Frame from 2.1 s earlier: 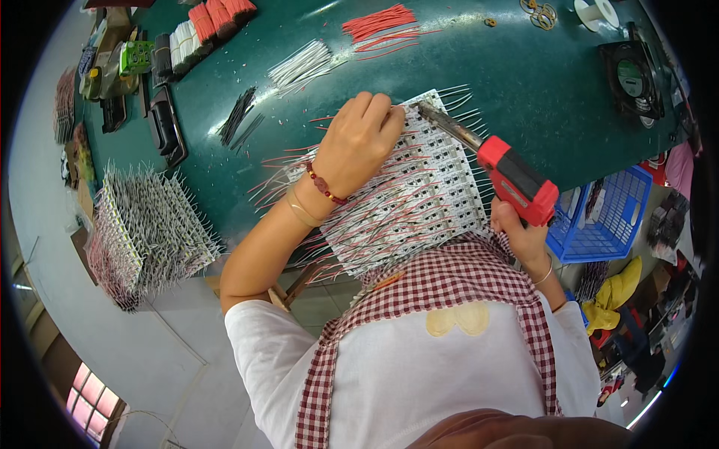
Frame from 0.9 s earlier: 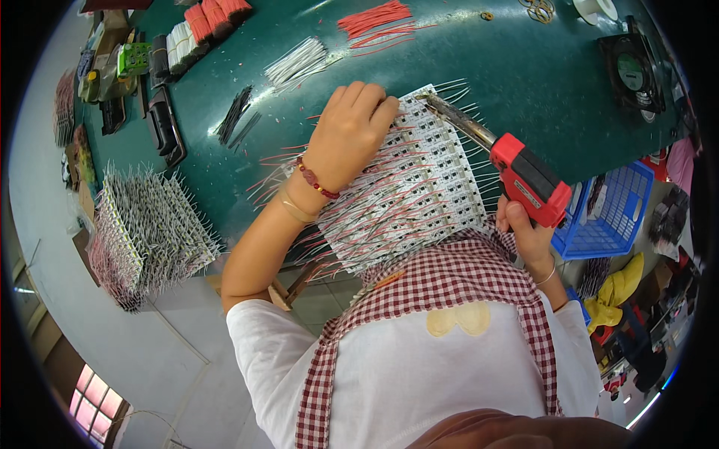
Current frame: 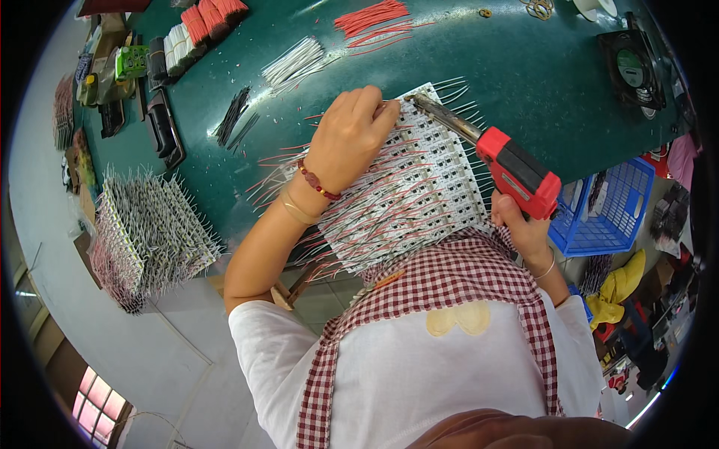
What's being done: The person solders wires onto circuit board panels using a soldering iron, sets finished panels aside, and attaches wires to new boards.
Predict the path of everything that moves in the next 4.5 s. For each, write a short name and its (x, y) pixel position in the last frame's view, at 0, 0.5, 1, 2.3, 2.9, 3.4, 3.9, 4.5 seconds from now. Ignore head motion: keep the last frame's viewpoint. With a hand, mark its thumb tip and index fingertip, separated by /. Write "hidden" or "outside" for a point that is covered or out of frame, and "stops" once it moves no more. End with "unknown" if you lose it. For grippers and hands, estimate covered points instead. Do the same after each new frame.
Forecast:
red and black soldering gun: (508, 164) (507, 163) (504, 165) (660, 212) (665, 211) (524, 183) (508, 184) (515, 184)
left hand: (378, 120)/(393, 105) (381, 124)/(389, 109) (378, 122)/(394, 105) (376, 124)/(385, 109) (370, 136)/(384, 124) (390, 136)/(408, 122) stops
right hand: (490, 203)/(492, 186) (488, 204)/(491, 186) (488, 203)/(489, 181) (648, 226)/(640, 181) (658, 203)/(657, 184) (512, 214)/(510, 214) (502, 209)/(501, 217) (493, 219)/(498, 206)

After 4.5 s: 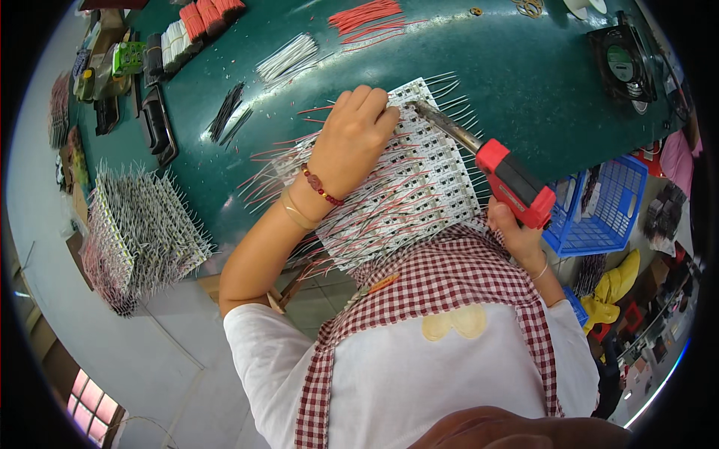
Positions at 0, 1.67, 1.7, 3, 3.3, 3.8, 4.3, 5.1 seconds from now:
small bunch of white wires: hidden (392, 130) (392, 130) (398, 126) (400, 121) stops
left hand: (379, 125)/(397, 113) (378, 137)/(395, 123) (377, 137)/(395, 123) (381, 141)/(401, 124) (386, 140)/(402, 124) stops
right hand: (483, 210)/(487, 197) (497, 217)/(495, 218) (497, 216)/(496, 219) (505, 213)/(499, 187) (487, 216)/(489, 209) stops

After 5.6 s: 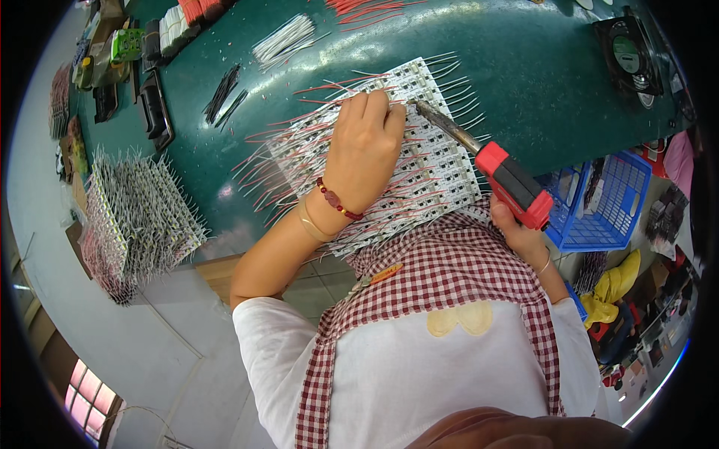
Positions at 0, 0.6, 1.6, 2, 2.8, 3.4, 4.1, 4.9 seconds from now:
red and black soldering gun: (503, 176) (531, 185) (511, 187) (517, 191) (517, 201) (520, 202) (511, 198) (531, 204)
small bunch of white wires: (402, 103) (347, 89) (411, 115) (412, 119) (415, 127) (414, 127) (412, 127) (354, 140)
left hand: (389, 125)/(399, 108) (392, 126)/(400, 108) (397, 135)/(407, 118) (397, 134)/(407, 119) (397, 146)/(413, 130) (402, 147)/(413, 130) (394, 149)/(411, 134) (336, 166)/(355, 149)
right hand: (487, 206)/(490, 190) (512, 216)/(506, 211) (492, 218)/(491, 206) (496, 219)/(496, 207) (496, 230)/(498, 223) (500, 229)/(499, 223) (493, 227)/(495, 215) (507, 234)/(504, 226)

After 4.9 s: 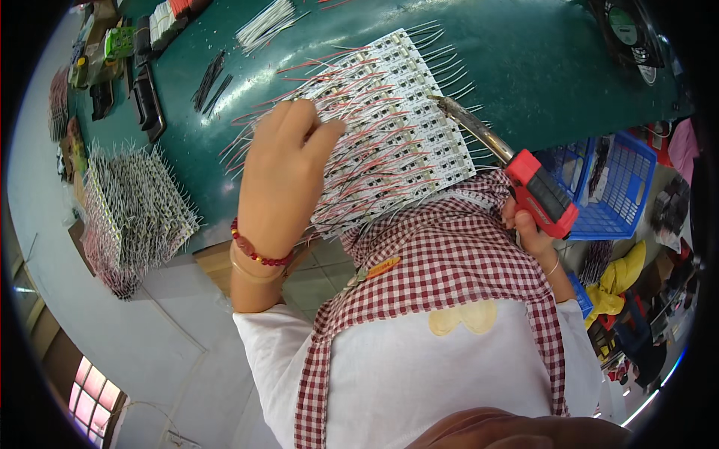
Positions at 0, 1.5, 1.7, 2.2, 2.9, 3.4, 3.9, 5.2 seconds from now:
red and black soldering gun: (531, 184) (525, 198) (520, 199) (521, 202) (527, 207) (519, 214) (525, 215) (519, 221)
small bunch of white wires: (335, 117) (398, 122) (405, 128) (404, 121) hidden hidden hidden (414, 148)
left hand: (317, 145)/(335, 126) (394, 149)/(411, 131) (393, 150)/(410, 133) (395, 148)/(411, 133) (399, 150)/(415, 136) (402, 158)/(417, 146) (404, 157)/(414, 147) (402, 168)/(418, 155)
right hand: (507, 216)/(504, 209) (505, 228)/(505, 221) (500, 230)/(501, 224) (501, 230)/(502, 222) (506, 236)/(507, 231) (501, 240)/(505, 229) (504, 242)/(506, 234) (502, 248)/(506, 234)

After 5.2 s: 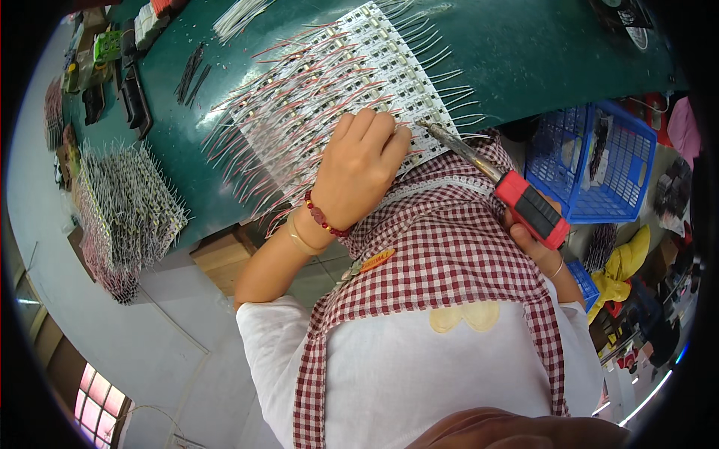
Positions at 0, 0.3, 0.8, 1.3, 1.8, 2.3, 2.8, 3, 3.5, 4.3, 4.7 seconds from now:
red and black soldering gun: (521, 200) (517, 200) (514, 197) (523, 197) (517, 199) (515, 196) (529, 194) (551, 169) (560, 136) (568, 137) (557, 161)
left hand: (393, 147)/(409, 132) (394, 146)/(405, 131) (392, 143)/(404, 129) (392, 142)/(402, 127) (392, 144)/(403, 135) (392, 140)/(401, 129) (391, 145)/(400, 132) (376, 142)/(389, 129) (243, 20)/(238, 15) (242, 13)/(237, 11) (339, 97)/(355, 85)
right hand: (506, 230)/(509, 214) (505, 229)/(506, 206) (504, 228)/(502, 201) (506, 225)/(508, 212) (508, 227)/(506, 207) (504, 225)/(504, 197) (507, 224)/(507, 206) (535, 205)/(520, 167) (554, 169)/(534, 130) (556, 170)/(533, 126) (545, 195)/(527, 156)

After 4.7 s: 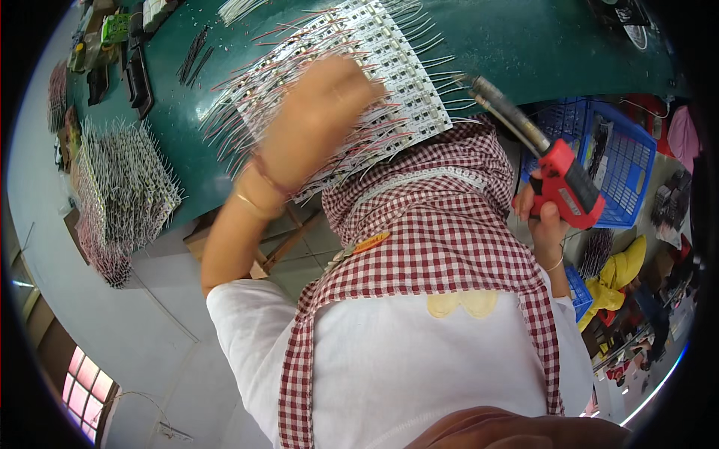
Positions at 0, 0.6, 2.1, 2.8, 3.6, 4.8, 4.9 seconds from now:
red and black soldering gun: (562, 175) (515, 196) (513, 199) (671, 148) (658, 123) (512, 42) (511, 42)
left hand: (352, 95)/(370, 85) (391, 150)/(408, 133) (400, 151)/(410, 130) (394, 151)/(407, 134) outside outside outside
right hand: (548, 208)/(533, 167) (504, 223)/(507, 214) (501, 224)/(506, 214) (664, 143)/(656, 124) (651, 120)/(645, 106) (504, 58)/(479, 47) (504, 58)/(479, 46)

